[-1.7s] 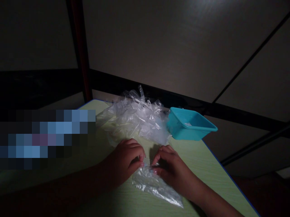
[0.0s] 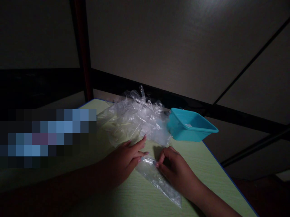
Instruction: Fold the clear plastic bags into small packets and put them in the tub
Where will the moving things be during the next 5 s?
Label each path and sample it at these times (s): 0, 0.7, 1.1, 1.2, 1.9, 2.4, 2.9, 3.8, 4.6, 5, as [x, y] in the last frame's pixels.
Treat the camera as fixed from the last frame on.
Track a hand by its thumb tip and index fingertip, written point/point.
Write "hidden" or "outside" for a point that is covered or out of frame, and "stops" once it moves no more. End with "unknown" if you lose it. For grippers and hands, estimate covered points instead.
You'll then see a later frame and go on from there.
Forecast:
clear plastic bag: [156, 178] [157, 178] [158, 179] [158, 179] [156, 171] [154, 171] [159, 174] [162, 177] [158, 172] [155, 171]
left hand: [141, 157]/[149, 137] [142, 169]/[156, 152] [148, 211]/[162, 175] [149, 210]/[160, 176] [145, 203]/[159, 175] [146, 201]/[158, 168] [147, 210]/[159, 174] [147, 212]/[163, 180] [143, 194]/[161, 182] [146, 196]/[154, 174]
right hand: [160, 162]/[161, 166] [161, 163]/[161, 166] [159, 162]/[160, 165] [160, 162]/[160, 164] [160, 175]/[157, 148] [161, 201]/[159, 160] [179, 149]/[175, 144] [179, 176]/[177, 174] [165, 187]/[158, 150] [162, 193]/[153, 158]

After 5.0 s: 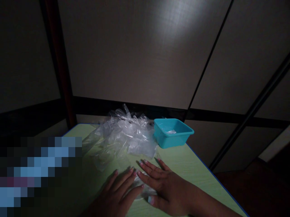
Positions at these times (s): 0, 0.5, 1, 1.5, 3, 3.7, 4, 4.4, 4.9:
left hand: [136, 214]/[143, 189] outside/[148, 190] outside/[147, 194] outside/[147, 193] outside/[150, 195] outside/[149, 194] outside/[148, 195] outside/[150, 195] outside/[149, 196]
right hand: [149, 205]/[139, 173] [151, 200]/[141, 167] [174, 145]/[167, 143] [168, 148]/[159, 154] [151, 166]/[152, 173] [149, 178]/[156, 184] [153, 167]/[155, 180] [152, 173]/[151, 178] [157, 154]/[155, 158]

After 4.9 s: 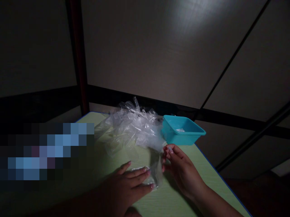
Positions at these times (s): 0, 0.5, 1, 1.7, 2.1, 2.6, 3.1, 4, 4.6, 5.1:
left hand: outside/[157, 188] outside/[155, 186] [146, 216]/[156, 188] [145, 209]/[155, 186] outside/[158, 187] outside/[158, 187] [147, 204]/[158, 184] [146, 215]/[158, 184] [143, 212]/[155, 182] outside/[152, 182]
right hand: [168, 150]/[166, 153] [159, 166]/[160, 160] [161, 167]/[159, 171] [160, 169]/[159, 171] [161, 167]/[161, 161] [160, 160]/[159, 154] [160, 173]/[154, 148] [152, 183]/[143, 174] [155, 187]/[147, 169] [163, 168]/[154, 159]

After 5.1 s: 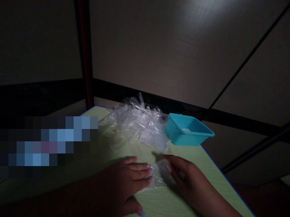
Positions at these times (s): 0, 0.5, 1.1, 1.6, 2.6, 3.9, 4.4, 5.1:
clear plastic bag: [155, 175] [157, 173] [151, 173] [154, 171] [153, 171] [146, 174] [143, 175] [144, 177]
left hand: outside/[156, 182] outside/[155, 181] outside/[158, 182] outside/[157, 180] outside/[155, 181] outside/[144, 180] outside/[143, 181] [143, 189]/[143, 175]
right hand: [168, 168]/[159, 158] [168, 153]/[168, 149] [159, 178]/[153, 150] [154, 176]/[156, 154] [155, 178]/[152, 155] [156, 180]/[147, 155] [157, 189]/[140, 160] [156, 188]/[144, 155]

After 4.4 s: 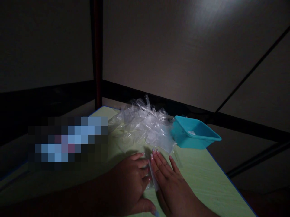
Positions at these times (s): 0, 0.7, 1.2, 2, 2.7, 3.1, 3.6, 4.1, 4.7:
left hand: [157, 215]/[151, 181] [154, 188]/[152, 175] [146, 183]/[153, 174] [149, 171]/[145, 173] [149, 185]/[144, 171] [149, 183]/[144, 170] [148, 184]/[146, 171] [149, 186]/[146, 170] [149, 198]/[143, 169]
right hand: [164, 189]/[148, 160] [163, 188]/[152, 155] [162, 186]/[155, 153] [154, 187]/[147, 160] [159, 178]/[150, 158] [160, 184]/[152, 160] [162, 175]/[154, 165] [156, 188]/[147, 166] [165, 205]/[152, 182]

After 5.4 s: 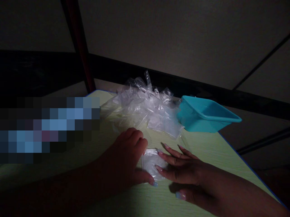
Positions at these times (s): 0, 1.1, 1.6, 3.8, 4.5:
left hand: [153, 183]/[144, 156] [151, 186]/[143, 156] [150, 186]/[143, 156] outside/[172, 186] outside/[172, 185]
right hand: [180, 196]/[158, 170] [178, 211]/[156, 176] outside/[152, 161] [185, 193]/[179, 196] [187, 188]/[170, 175]

